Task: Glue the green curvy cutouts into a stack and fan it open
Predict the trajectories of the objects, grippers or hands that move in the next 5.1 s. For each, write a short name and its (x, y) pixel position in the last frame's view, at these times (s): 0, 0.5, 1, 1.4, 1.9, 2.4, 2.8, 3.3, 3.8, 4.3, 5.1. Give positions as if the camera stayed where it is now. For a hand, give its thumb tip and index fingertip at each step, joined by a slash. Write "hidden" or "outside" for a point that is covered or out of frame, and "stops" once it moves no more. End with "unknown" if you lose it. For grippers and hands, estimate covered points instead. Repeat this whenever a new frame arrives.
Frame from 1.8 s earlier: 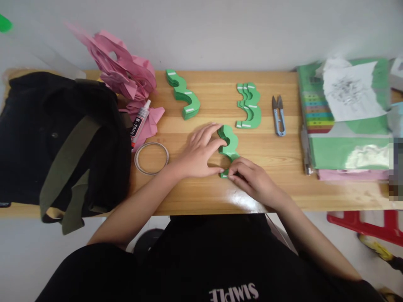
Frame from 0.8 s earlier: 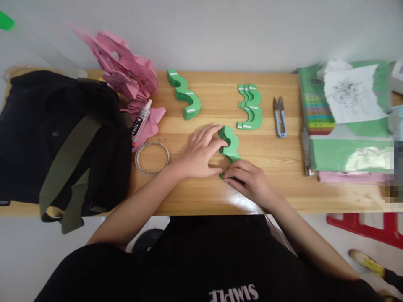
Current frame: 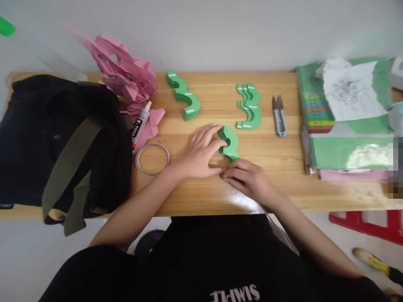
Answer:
green curvy cutout with tape strips: (252, 106) (252, 106) (252, 106) (252, 106) (252, 106) (252, 106) (252, 106) (253, 107) (255, 110) (238, 120) (235, 130)
left hand: (220, 169)/(226, 148) (220, 170)/(226, 148) (220, 169)/(226, 148) (220, 169)/(226, 149) (221, 170)/(225, 148) (218, 169)/(223, 150) (219, 170)/(223, 150) (221, 172)/(224, 148) (224, 160)/(223, 146) (218, 141)/(220, 146) (223, 149)/(229, 151)
right hand: (227, 178)/(224, 179) (228, 179)/(229, 182) (225, 176)/(225, 176) (226, 177)/(228, 179) (234, 175)/(233, 179) (359, 96)/(362, 96) (376, 87)/(377, 84) (252, 121)/(257, 114) (254, 118)/(261, 107) (248, 132)/(248, 121) (237, 138)/(236, 129)

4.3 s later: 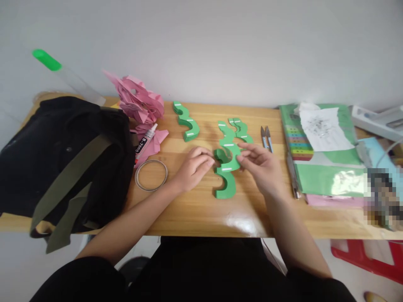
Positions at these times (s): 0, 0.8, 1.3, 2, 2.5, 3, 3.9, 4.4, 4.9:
green curvy cutout with tape strips: (230, 145) (227, 154) (244, 155) (233, 172) (228, 174) (239, 167) (228, 174) stops
left hand: (213, 162)/(215, 167) (217, 170)/(223, 172) (224, 180)/(226, 174) (225, 202)/(221, 188) (222, 197)/(219, 192) stops
right hand: (238, 156)/(238, 147) (229, 161)/(229, 152) (241, 162)/(246, 167) (233, 180)/(237, 183) (230, 182)/(234, 184) (238, 175)/(243, 178) (229, 182)/(234, 185) (229, 182)/(232, 185) (227, 182)/(229, 183)

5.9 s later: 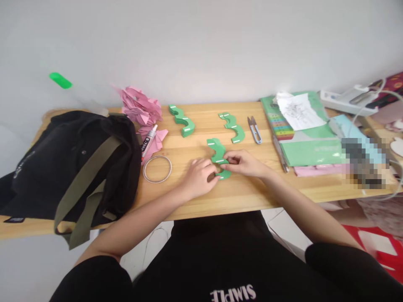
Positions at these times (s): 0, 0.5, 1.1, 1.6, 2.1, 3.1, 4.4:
left hand: (219, 176)/(216, 176) (219, 175)/(215, 177) (218, 174)/(218, 161) stops
right hand: (221, 168)/(228, 167) (221, 157)/(230, 161) (220, 155)/(228, 161) (221, 158)/(226, 161) (217, 150)/(219, 151) (218, 139)/(223, 146) (219, 146)/(220, 147)

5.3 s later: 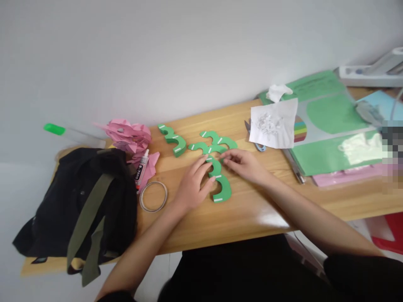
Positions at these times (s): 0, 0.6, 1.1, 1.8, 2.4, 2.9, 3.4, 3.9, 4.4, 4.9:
left hand: (214, 178)/(214, 167) (211, 191)/(209, 173) (207, 186)/(213, 182) (205, 181)/(219, 169) stops
right hand: (222, 161)/(218, 160) (225, 163)/(220, 164) (221, 169)/(215, 165) (221, 167)/(218, 167) (221, 167)/(219, 167) (218, 165)/(218, 164) (222, 165)/(219, 166) (248, 144)/(246, 147) (286, 115)/(282, 116) (292, 116)/(282, 114)

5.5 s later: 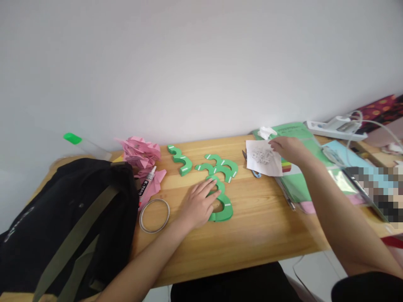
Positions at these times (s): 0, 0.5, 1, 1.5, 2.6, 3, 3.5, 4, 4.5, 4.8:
white tissue with tape scraps: (263, 158) (263, 157) (259, 146) stops
left hand: (209, 202)/(221, 193) (209, 203)/(221, 193) (210, 202)/(221, 193) (210, 202)/(220, 193) (224, 217)/(223, 193) stops
right hand: (272, 144)/(268, 149) (273, 146)/(278, 147) (270, 134)/(270, 132) (225, 170)/(226, 162) (227, 208)/(228, 209) (230, 208)/(228, 209) (230, 208)/(230, 211) (226, 204)/(235, 205) (240, 188)/(243, 194) (267, 140)/(265, 142)

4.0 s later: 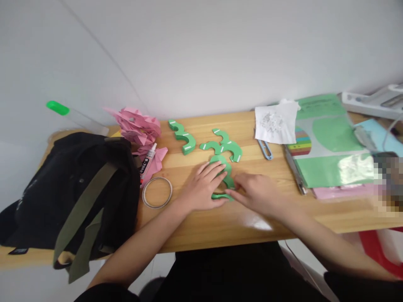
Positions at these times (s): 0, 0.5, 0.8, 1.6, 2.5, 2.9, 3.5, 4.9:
stack of green curvy cutouts: (228, 179) (228, 180) (228, 179) (220, 177) (228, 181) (227, 181) (228, 181) (223, 175)
left hand: (227, 199)/(228, 175) (227, 199)/(228, 175) (228, 200)/(229, 175) (193, 173)/(202, 176) (220, 182)/(225, 173) (220, 177)/(223, 166) (220, 179)/(226, 173) (219, 176)/(219, 168)
right hand: (232, 186)/(241, 188) (249, 170)/(251, 177) (289, 116)/(286, 119) (238, 159)/(234, 161) (241, 179)/(235, 169) (236, 223)/(229, 197) (233, 189)/(226, 183) (219, 160)/(214, 161)

